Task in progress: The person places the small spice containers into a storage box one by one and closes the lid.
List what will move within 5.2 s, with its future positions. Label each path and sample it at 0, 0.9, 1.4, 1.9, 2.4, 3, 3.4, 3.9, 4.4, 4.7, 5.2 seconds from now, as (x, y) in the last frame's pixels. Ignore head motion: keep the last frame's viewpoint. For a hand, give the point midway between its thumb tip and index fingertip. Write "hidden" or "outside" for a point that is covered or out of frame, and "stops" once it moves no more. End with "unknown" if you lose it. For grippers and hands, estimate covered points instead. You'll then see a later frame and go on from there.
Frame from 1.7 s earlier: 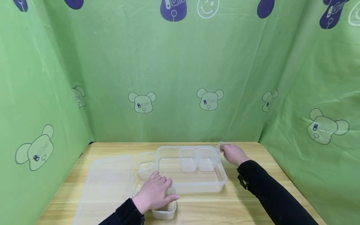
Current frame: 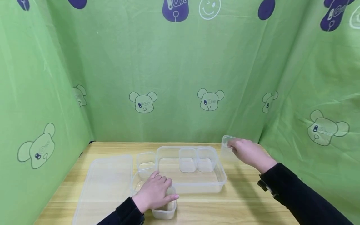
small clear spice container: (231, 150) (222, 155) (217, 160) (214, 168) (212, 171) (212, 176) (212, 177) stops
right hand: (239, 148) (230, 155) (226, 160) (223, 166) (223, 169) (222, 173) (223, 175) (221, 178) stops

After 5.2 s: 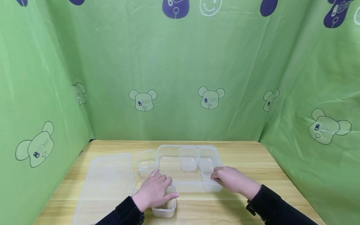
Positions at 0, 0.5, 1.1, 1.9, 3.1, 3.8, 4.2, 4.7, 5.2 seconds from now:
left hand: (183, 187) (183, 187) (183, 187) (183, 187) (184, 187) (181, 183) (181, 198) (176, 211) (174, 214)
right hand: (222, 180) (224, 180) (224, 179) (224, 170) (227, 164) stops

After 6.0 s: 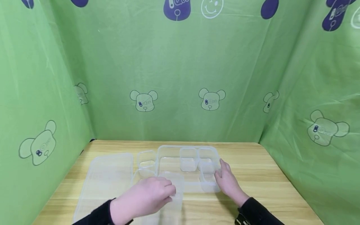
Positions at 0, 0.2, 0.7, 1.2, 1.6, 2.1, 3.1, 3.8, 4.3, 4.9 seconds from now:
small clear spice container: (170, 197) (170, 180) (170, 168) (169, 163) (169, 162) (168, 160) stops
left hand: (179, 195) (181, 184) (180, 163) (181, 159) (181, 158) (179, 158) (176, 162) stops

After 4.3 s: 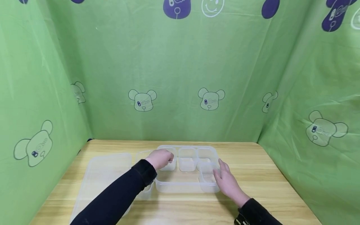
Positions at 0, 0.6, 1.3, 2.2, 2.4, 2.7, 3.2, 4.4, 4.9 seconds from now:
left hand: (176, 161) (177, 162) (174, 160) (161, 174) (159, 182) (156, 188) (153, 192) (154, 195) (150, 193)

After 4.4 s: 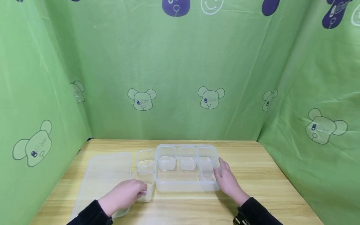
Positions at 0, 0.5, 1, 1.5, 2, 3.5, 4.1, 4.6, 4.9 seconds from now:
small clear spice container: (143, 186) (141, 187) (142, 183) (142, 176) (154, 165) (185, 172) (188, 175) stops
left hand: (154, 194) (150, 192) (151, 187) (152, 177) (164, 166) (196, 171) (201, 174) (200, 176) (204, 176)

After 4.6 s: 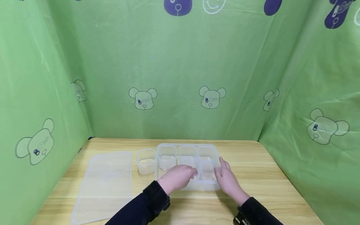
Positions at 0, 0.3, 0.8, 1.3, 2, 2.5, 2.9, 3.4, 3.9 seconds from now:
left hand: (201, 175) (205, 176) (205, 177) (205, 178) (190, 165) (179, 158) (168, 156) (163, 160) (162, 164)

